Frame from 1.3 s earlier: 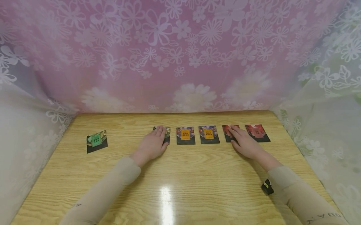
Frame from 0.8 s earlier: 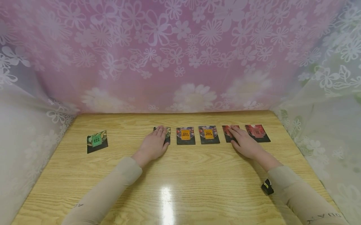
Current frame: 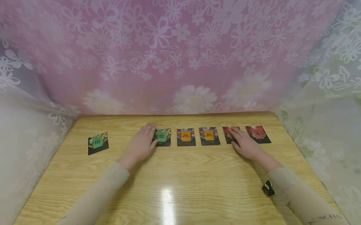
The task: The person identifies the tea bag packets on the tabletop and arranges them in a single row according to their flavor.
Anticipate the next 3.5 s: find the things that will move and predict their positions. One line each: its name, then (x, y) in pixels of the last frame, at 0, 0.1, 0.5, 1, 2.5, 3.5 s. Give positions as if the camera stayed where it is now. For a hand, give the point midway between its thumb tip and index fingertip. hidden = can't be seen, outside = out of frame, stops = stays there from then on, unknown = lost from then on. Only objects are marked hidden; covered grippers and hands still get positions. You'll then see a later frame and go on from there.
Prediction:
green and black tea bag packet: (98, 143) (98, 143) (98, 143) (99, 143) (131, 137) hidden
left hand: (160, 132) (154, 132) (126, 136) (108, 141) (138, 136) unknown

